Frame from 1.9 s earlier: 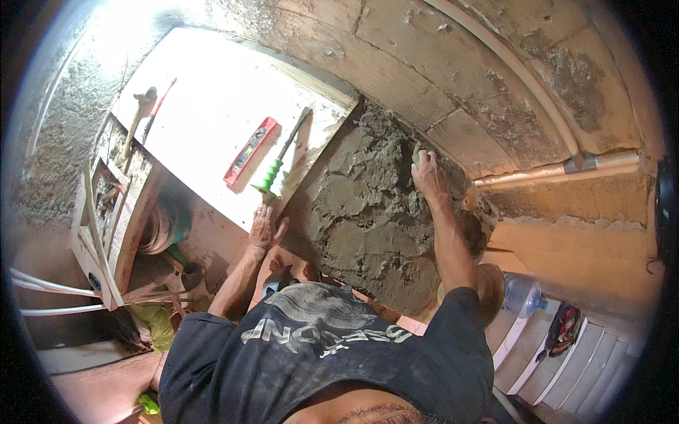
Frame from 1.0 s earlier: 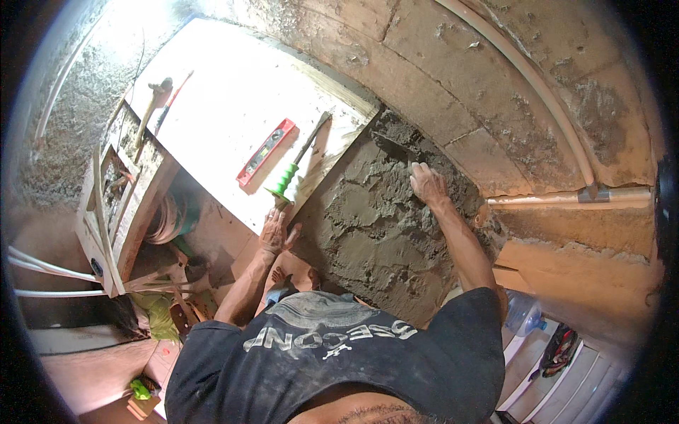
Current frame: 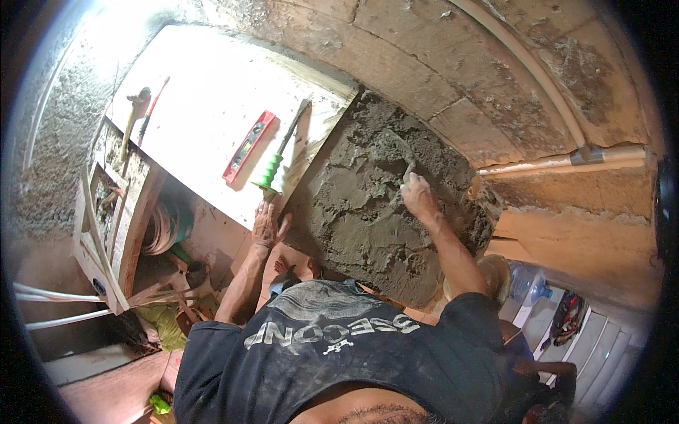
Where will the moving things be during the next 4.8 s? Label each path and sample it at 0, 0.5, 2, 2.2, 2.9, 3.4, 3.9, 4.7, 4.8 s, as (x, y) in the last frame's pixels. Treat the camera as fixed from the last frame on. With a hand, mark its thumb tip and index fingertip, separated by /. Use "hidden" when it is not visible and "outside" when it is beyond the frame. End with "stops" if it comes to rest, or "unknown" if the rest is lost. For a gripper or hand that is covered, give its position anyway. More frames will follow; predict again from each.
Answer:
wooden-handled masonry trowel: (407, 164) (413, 156) (445, 203) (426, 181) (444, 219) (414, 175) (450, 230) (426, 242) (403, 226)
right hand: (405, 183)/(413, 178) (420, 156)/(427, 158) (447, 193)/(443, 200) (436, 177)/(428, 183) (453, 209)/(448, 216) (427, 171)/(418, 178) (455, 223)/(449, 230) (433, 236)/(426, 238) (413, 221)/(402, 224)

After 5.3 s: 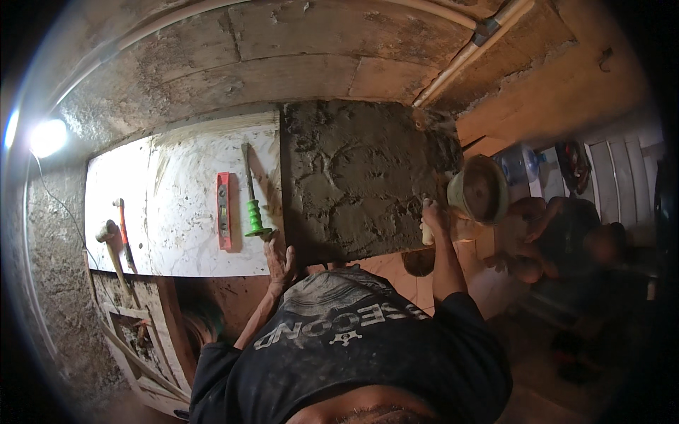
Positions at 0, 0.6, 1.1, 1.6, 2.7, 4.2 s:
wooden-handled masonry trowel: (425, 206) (383, 190) (422, 204) (367, 188) (372, 166) (420, 228)
left hand: (290, 248)/(275, 235) (288, 246)/(272, 236) (298, 256)/(284, 243) (311, 236)/(308, 227) (305, 273)/(305, 269) (348, 179)/(347, 174)
right hand: (422, 196)/(423, 199) (385, 183)/(388, 196) (424, 201)/(426, 212) (367, 184)/(370, 197) (367, 159)/(370, 172) (424, 229)/(425, 237)

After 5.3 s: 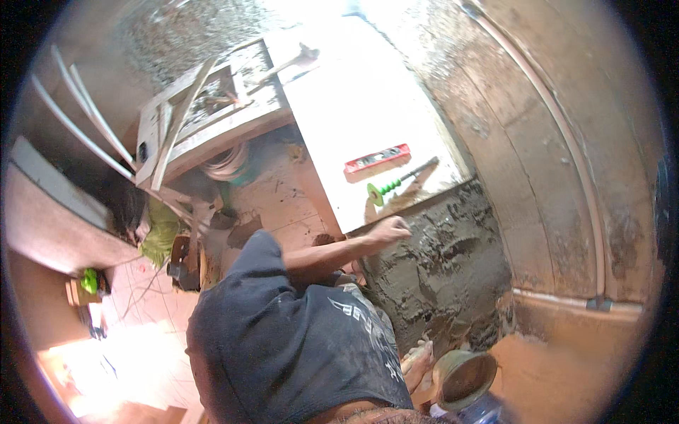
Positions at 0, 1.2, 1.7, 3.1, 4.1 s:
wooden-handled masonry trowel: (416, 350) (472, 263) (432, 276) (444, 277) (408, 352)
left hand: (407, 235)/(406, 229) (317, 196)/(315, 198) (323, 212)/(323, 216) (341, 234)/(338, 238) (457, 229)/(456, 228)
right hand: (428, 327)/(420, 327) (473, 264)/(465, 266) (438, 278)/(438, 279) (450, 278)/(446, 287) (403, 362)/(401, 361)

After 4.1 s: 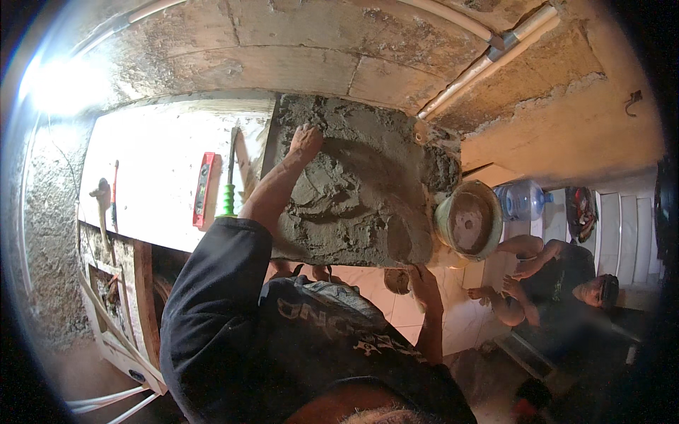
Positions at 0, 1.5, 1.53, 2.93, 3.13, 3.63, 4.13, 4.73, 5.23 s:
wooden-handled masonry trowel: (404, 259) (382, 197) (388, 198) (382, 198) (382, 176) (373, 220) (373, 201) (388, 211) (401, 246)
left hand: (317, 141)/(316, 141) (195, 250)/(197, 244) (206, 244)/(210, 237) (210, 216)/(209, 208) (153, 276)/(149, 278) (223, 267)/(221, 265) (230, 259)/(233, 260) (322, 191)/(324, 185) (340, 176)/(342, 175)
right hand: (410, 270)/(410, 269) (388, 201)/(396, 198) (392, 202)/(398, 200) (387, 202)/(389, 199) (384, 171)/(385, 181) (378, 214)/(383, 222) (375, 196)/(383, 206) (388, 207)/(392, 218) (395, 263)/(403, 258)

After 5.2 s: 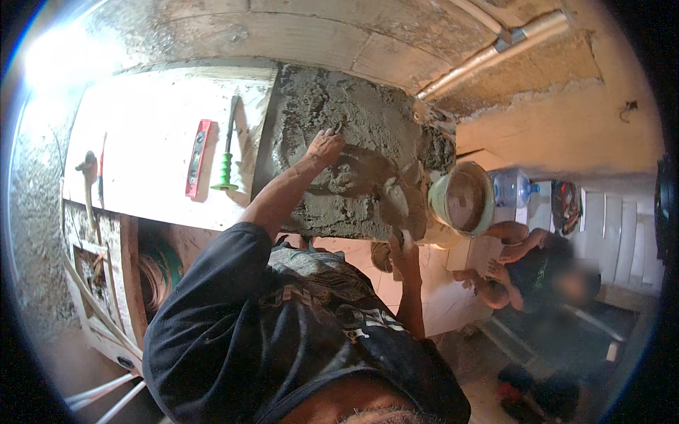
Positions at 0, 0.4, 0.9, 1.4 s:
wooden-handled masonry trowel: (397, 220) (420, 170) (398, 181) (394, 171)
left hand: (337, 149)/(339, 148) (336, 150)/(336, 147) (333, 164)/(328, 155) (227, 247)/(226, 245)
right hand: (391, 236)/(398, 233) (411, 185)/(422, 182) (403, 201)/(407, 194) (399, 184)/(403, 176)

